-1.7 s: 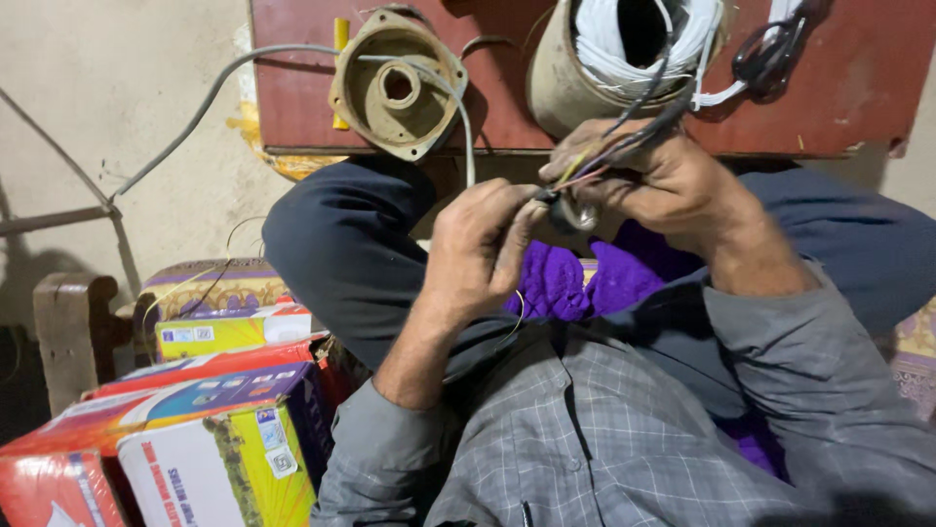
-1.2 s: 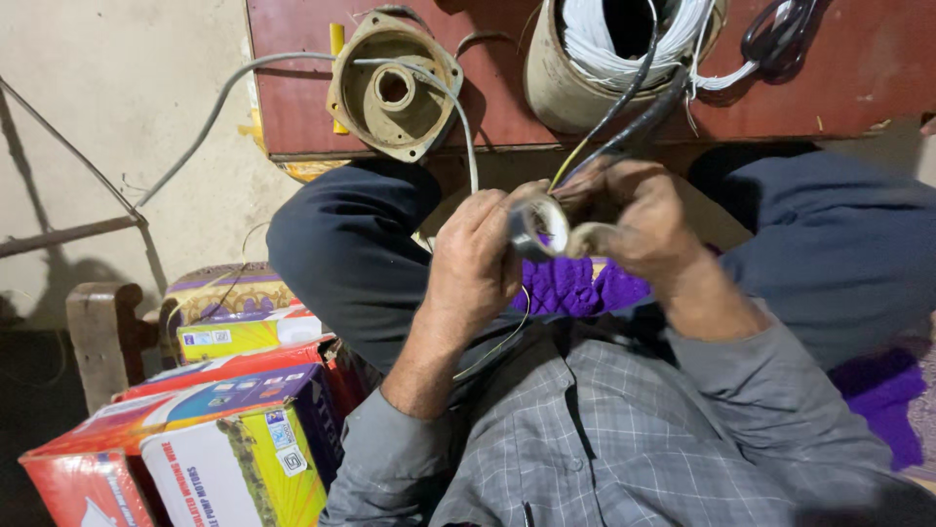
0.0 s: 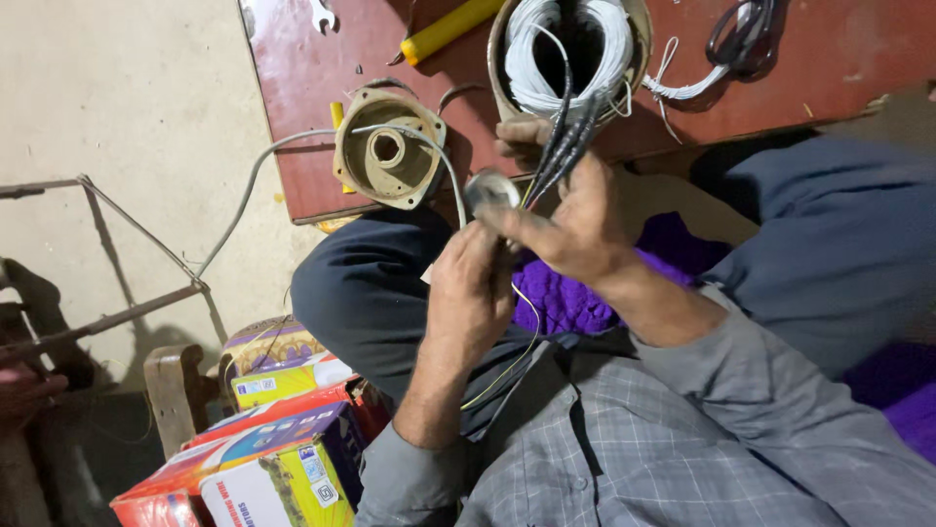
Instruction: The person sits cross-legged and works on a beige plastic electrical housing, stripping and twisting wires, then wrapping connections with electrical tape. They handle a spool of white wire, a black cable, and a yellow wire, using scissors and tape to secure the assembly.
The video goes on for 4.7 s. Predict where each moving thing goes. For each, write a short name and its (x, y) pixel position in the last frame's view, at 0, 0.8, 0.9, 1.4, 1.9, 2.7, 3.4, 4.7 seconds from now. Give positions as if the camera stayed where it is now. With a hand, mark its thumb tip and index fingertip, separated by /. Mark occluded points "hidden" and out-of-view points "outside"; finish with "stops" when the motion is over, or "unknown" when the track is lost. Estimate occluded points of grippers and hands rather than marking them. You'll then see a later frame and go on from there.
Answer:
black electrical tape roll: (491, 196) (525, 197) (525, 222) (550, 238) (515, 231) (483, 190) (482, 191) (540, 234)
black taped wire bundle with grey cable: (553, 164) (554, 160) (549, 166) (552, 176) (563, 171) (549, 173) (541, 182) (559, 192)
left hand: (510, 249)/(509, 230) (509, 225)/(503, 228) (494, 232)/(492, 238) (494, 242)/(505, 203) (515, 259)/(518, 237) (503, 219)/(499, 251) (502, 221)/(496, 256) (513, 241)/(506, 270)
right hand: (498, 216)/(512, 147) (532, 174)/(498, 162) (532, 200)/(492, 194) (547, 211)/(525, 212) (529, 197)/(547, 179) (579, 164)/(571, 145) (573, 176)/(578, 157) (547, 232)/(513, 215)

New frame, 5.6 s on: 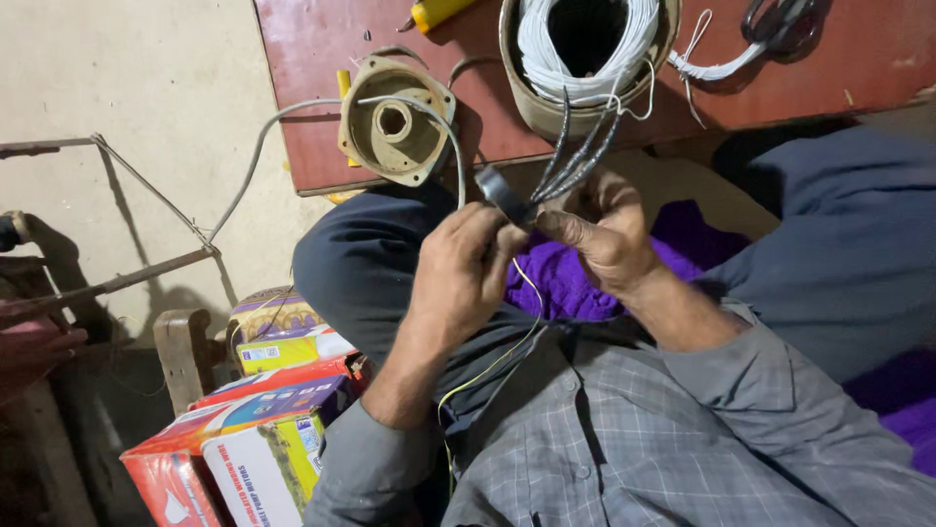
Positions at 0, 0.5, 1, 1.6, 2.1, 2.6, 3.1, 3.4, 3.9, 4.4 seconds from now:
black electrical tape roll: (502, 195) (534, 222) (555, 220) (551, 205) (566, 212) (548, 151) (532, 161) (552, 197) (534, 210) (514, 162)
black taped wire bundle with grey cable: (562, 176) (561, 172) (567, 167) (572, 165) (572, 160) (588, 147) (566, 144) (562, 156) (560, 149) (576, 137)
left hand: (517, 233)/(504, 236) (507, 201)/(516, 244) (500, 230)/(515, 187) (527, 220)/(517, 219) (509, 218)/(527, 173) (548, 209)/(534, 214) (532, 195)/(529, 203) (525, 194)/(525, 204) (507, 204)/(517, 170) (522, 205)/(522, 181)
right hand: (545, 219)/(547, 209) (538, 208)/(511, 189) (574, 205)/(548, 217) (553, 192)/(526, 184) (583, 196)/(555, 201) (550, 153)/(530, 131) (575, 161)/(547, 158) (556, 184)/(536, 162) (574, 213)/(540, 186) (530, 151)/(509, 139)

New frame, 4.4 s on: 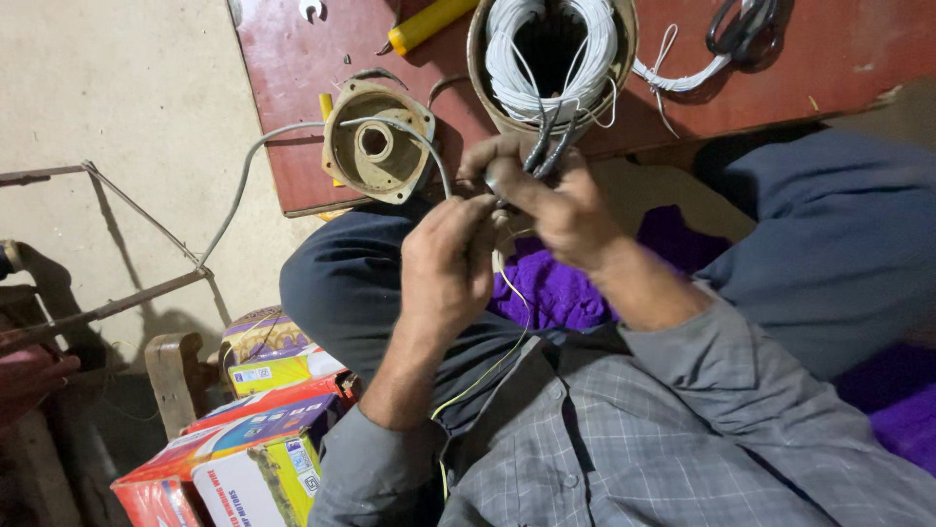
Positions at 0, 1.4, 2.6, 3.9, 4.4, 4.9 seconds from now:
black electrical tape roll: (483, 181) (542, 211) (492, 174) (787, 24) (767, 33) (767, 33)
black taped wire bundle with grey cable: (541, 155) (544, 157) (537, 141) (533, 152) (512, 158) (525, 152)
left hand: (494, 222)/(492, 199) (509, 193)/(509, 144) (499, 200)/(481, 183) (497, 182)/(500, 215) (468, 201)/(479, 171) (506, 211)/(484, 195)
right hand: (496, 171)/(478, 160) (544, 189)/(523, 171) (512, 168)/(480, 158) outside outside (588, 157)/(572, 10)

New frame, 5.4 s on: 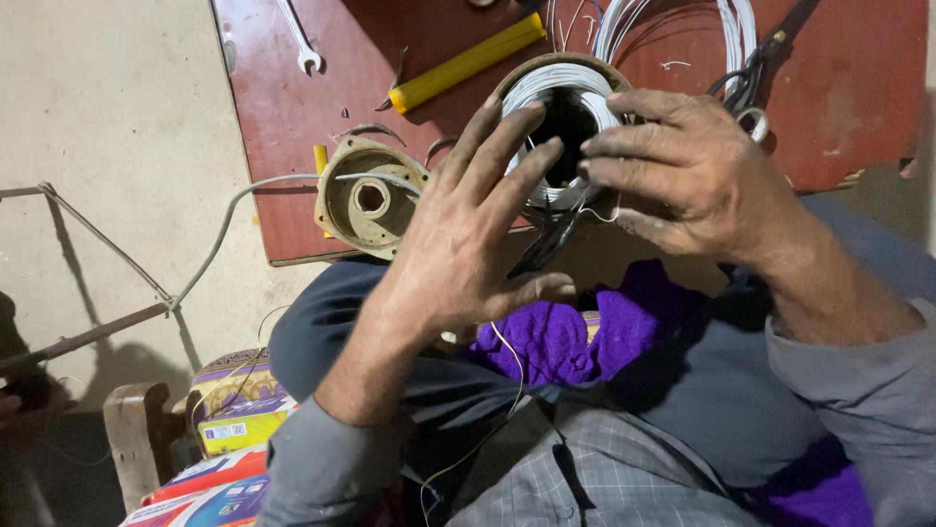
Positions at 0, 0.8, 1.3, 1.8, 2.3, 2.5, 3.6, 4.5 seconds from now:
black taped wire bundle with grey cable: (544, 242) (561, 189) (559, 179) (558, 185) (579, 176) (583, 172) (543, 192) (523, 203)
left hand: (571, 285)/(552, 141) (519, 194)/(561, 160) (520, 205)/(545, 196) (520, 215)/(538, 173) (551, 209)/(575, 181) (551, 214)/(567, 193) (537, 243)/(568, 160) (499, 227)/(495, 182)
right hand: (609, 223)/(594, 169) (594, 227)/(592, 194) (583, 216)/(581, 196) (581, 215)/(592, 191) (586, 208)/(593, 185) (606, 203)/(601, 186) (595, 211)/(597, 199) (580, 214)/(573, 187)

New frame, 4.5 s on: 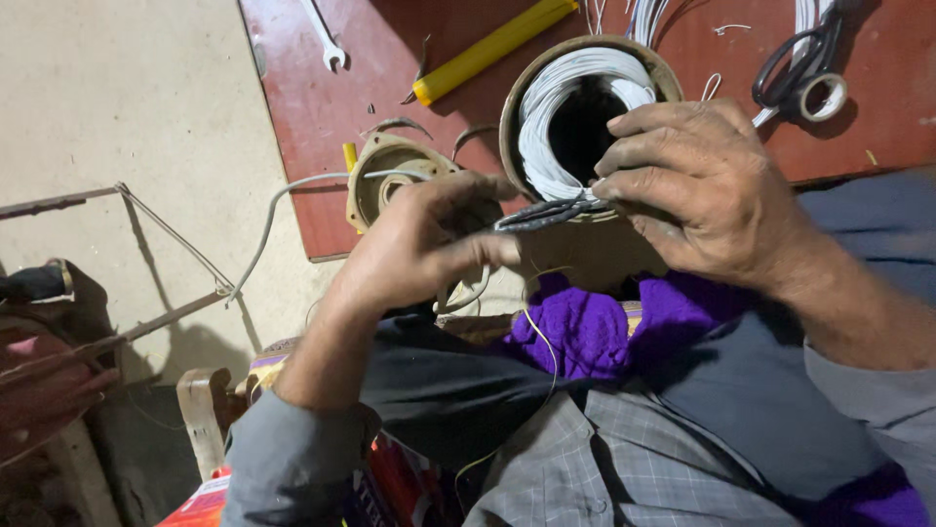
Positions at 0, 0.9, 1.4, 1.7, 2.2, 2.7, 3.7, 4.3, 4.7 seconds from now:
black taped wire bundle with grey cable: (544, 214) (567, 221) (559, 213) (549, 204) (547, 195) (549, 181) (573, 193) (575, 199) (568, 194)
left hand: (519, 239)/(517, 188) (552, 244)/(537, 221) (553, 248)/(541, 220) (533, 237)/(550, 183) (516, 201)/(536, 156) (514, 191)/(532, 146) (550, 197)/(549, 168) (547, 197)/(538, 171) (555, 217)/(540, 164)
right hand: (610, 217)/(602, 191) (596, 235)/(604, 184) (564, 214)/(579, 160) (566, 196)/(563, 170) (575, 191)/(576, 181) (589, 206)/(591, 183) (632, 201)/(636, 181) (629, 213)/(620, 205) (603, 221)/(619, 199)

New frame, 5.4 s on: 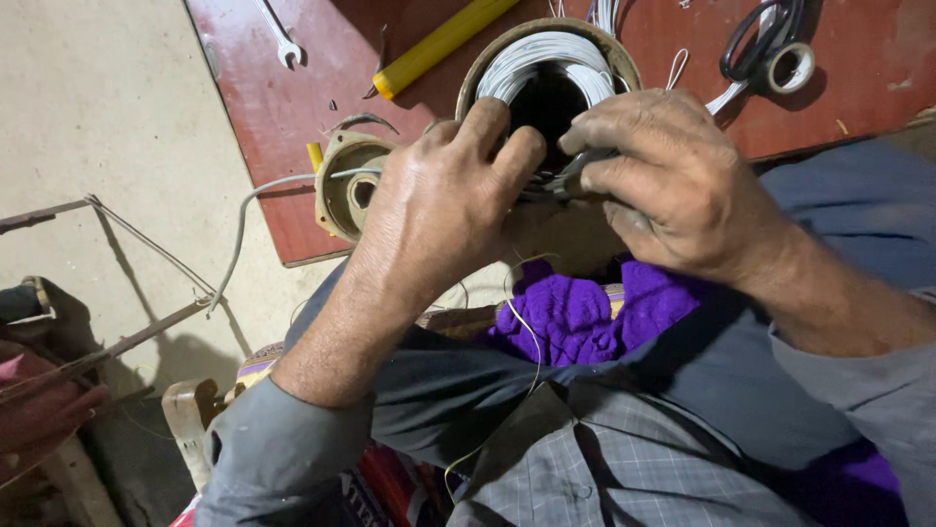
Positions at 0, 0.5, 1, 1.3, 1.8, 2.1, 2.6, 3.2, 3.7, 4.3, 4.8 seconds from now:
thin white lead wire: hidden hidden hidden hidden (625, 164) (624, 152) (619, 145) (620, 140) (627, 103) (614, 78) (622, 77)
left hand: (531, 212)/(524, 149) (513, 187)/(523, 158) (510, 209)/(524, 187) (526, 212)/(534, 189) (498, 229)/(536, 197) (503, 224)/(537, 196) (493, 232)/(528, 198) (501, 223)/(528, 207) (499, 233)/(513, 212) (508, 231)/(522, 221) (502, 225)/(520, 213)
right hand: (595, 194)/(586, 182) (604, 198)/(583, 187) (586, 208)/(598, 200) (588, 203)/(610, 197) (642, 206)/(642, 164) (615, 185)/(638, 146) (617, 154)/(647, 141) (608, 157)/(627, 135) (629, 119)/(632, 113) (614, 111)/(610, 66) (629, 103)/(627, 72)

